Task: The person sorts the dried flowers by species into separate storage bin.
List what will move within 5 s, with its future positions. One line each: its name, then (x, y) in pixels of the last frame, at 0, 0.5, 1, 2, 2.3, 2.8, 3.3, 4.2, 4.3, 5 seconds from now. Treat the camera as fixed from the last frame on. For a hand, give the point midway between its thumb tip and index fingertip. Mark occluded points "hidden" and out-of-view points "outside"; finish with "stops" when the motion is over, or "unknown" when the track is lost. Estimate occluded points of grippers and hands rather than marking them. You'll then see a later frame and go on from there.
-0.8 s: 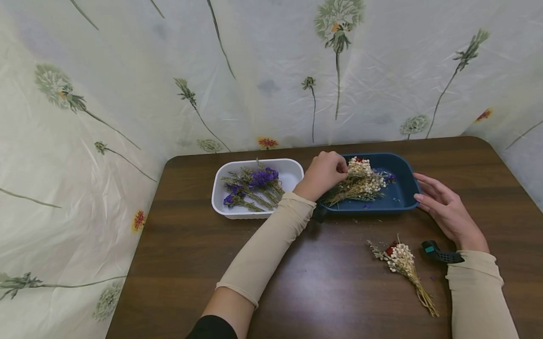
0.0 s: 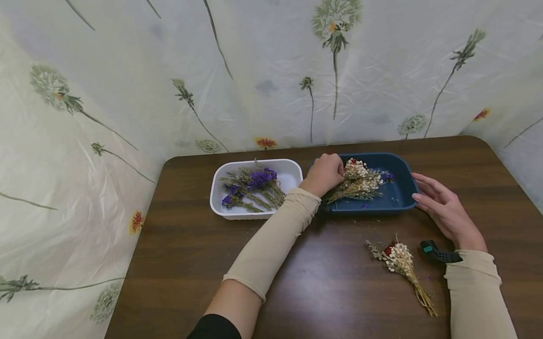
white and red dried flower bouquet: (404, 266) (404, 266) (404, 266) (404, 266) (404, 266) (404, 266) (404, 264) (390, 255) (390, 254) (380, 251)
left hand: (350, 178) (350, 178) (350, 178) (377, 206) (389, 225) (408, 261) (417, 288) (403, 279) (401, 277) (378, 262)

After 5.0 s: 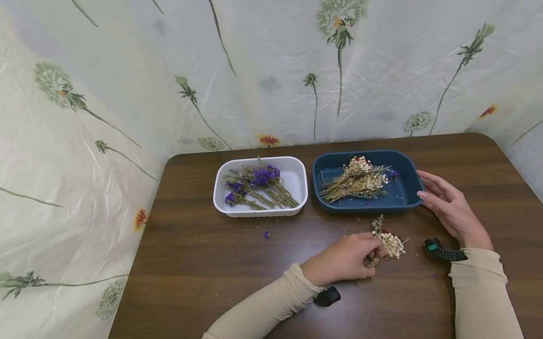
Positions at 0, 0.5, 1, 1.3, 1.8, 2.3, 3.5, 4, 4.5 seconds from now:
white and red dried flower bouquet: (384, 250) (384, 250) (381, 250) (381, 249) (385, 247) (386, 235) (367, 187) (372, 188) (372, 194)
left hand: (382, 261) (384, 254) (379, 251) (378, 252) (382, 250) (381, 238) (363, 191) (370, 190) (368, 190)

